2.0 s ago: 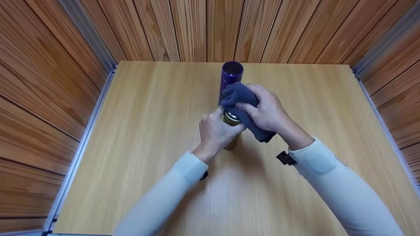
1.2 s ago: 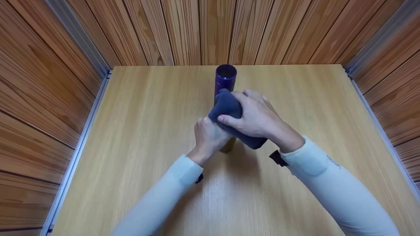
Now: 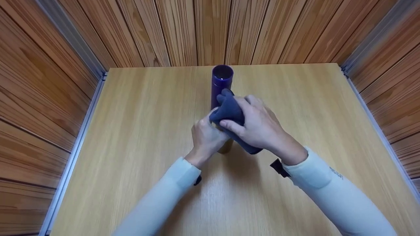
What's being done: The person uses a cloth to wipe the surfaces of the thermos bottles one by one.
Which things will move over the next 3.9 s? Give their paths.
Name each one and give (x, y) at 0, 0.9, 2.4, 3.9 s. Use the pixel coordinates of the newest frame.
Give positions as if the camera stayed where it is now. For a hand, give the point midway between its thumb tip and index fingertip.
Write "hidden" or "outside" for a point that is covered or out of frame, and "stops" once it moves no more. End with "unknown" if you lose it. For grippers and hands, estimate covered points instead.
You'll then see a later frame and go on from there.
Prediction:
gold thermos bottle: (224, 136) (224, 133) (224, 132) (213, 120)
dark gray cloth: (233, 120) (237, 117) (239, 115) (243, 131)
left hand: (232, 118) (236, 118) (234, 116) (205, 104)
right hand: (229, 111) (232, 103) (232, 98) (239, 117)

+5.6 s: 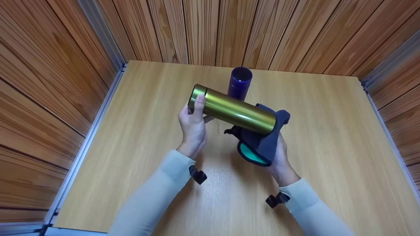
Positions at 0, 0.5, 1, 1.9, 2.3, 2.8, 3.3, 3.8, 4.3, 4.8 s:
gold thermos bottle: (233, 110) (233, 112) (234, 110) (234, 115) (235, 113) (236, 116) (233, 117) (211, 107) (195, 104) (192, 102)
dark gray cloth: hidden (271, 137) (270, 138) (269, 140) (259, 141) (259, 140) (260, 140) (264, 142) (270, 143) (271, 144)
left hand: (207, 97) (207, 97) (208, 97) (213, 99) (225, 103) (235, 109) (242, 115) (220, 96) (201, 89) (196, 88)

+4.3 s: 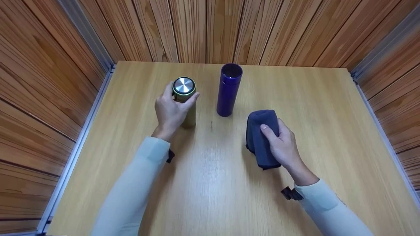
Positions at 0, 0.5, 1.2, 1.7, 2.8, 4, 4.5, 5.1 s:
purple thermos bottle: (228, 90) (228, 90) (228, 90) (228, 90) (228, 90) (229, 90) (229, 95) (229, 104)
dark gray cloth: (263, 138) (264, 139) (264, 142) (265, 143) stops
left hand: (191, 88) (187, 87) (185, 84) (196, 77) (234, 78) (236, 71) (237, 77) (238, 88)
right hand: (266, 124) (267, 125) (266, 129) (267, 130) stops

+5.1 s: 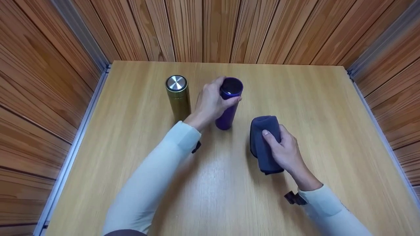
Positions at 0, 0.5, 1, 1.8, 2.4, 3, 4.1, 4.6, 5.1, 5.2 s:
purple thermos bottle: (229, 104) (229, 115) (229, 123) stops
dark gray cloth: (266, 144) (265, 144) (265, 144) (249, 128) (244, 128) (242, 137) (248, 122) (240, 132) (240, 136) (241, 137)
left hand: (236, 87) (238, 101) (238, 111) stops
right hand: (269, 130) (269, 130) (267, 131) (251, 124) (244, 119) (244, 125) (248, 110) (240, 122) (241, 126) (241, 128)

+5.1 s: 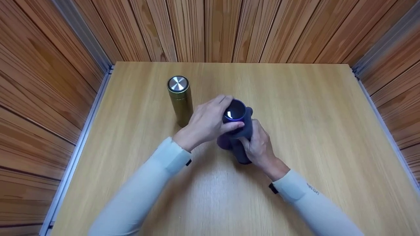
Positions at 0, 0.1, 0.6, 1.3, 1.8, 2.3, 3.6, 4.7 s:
dark gray cloth: (243, 136) (243, 138) (239, 148) (245, 139) (244, 149) (238, 148) (242, 152) (249, 123)
right hand: (243, 127) (244, 129) (239, 133) (245, 121) (241, 138) (241, 133) (237, 137) (248, 115)

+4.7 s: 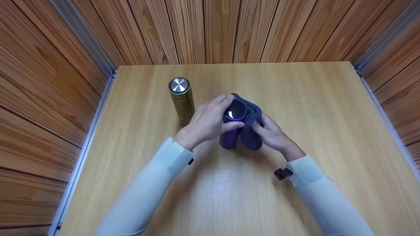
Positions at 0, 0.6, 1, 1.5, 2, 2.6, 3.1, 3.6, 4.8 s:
dark gray cloth: (251, 123) (249, 122) (250, 128) (250, 122) (249, 121) (249, 127) (250, 122) (248, 125) (248, 134)
right hand: (249, 114) (245, 108) (247, 110) (248, 108) (243, 108) (242, 112) (247, 107) (240, 113) (242, 114)

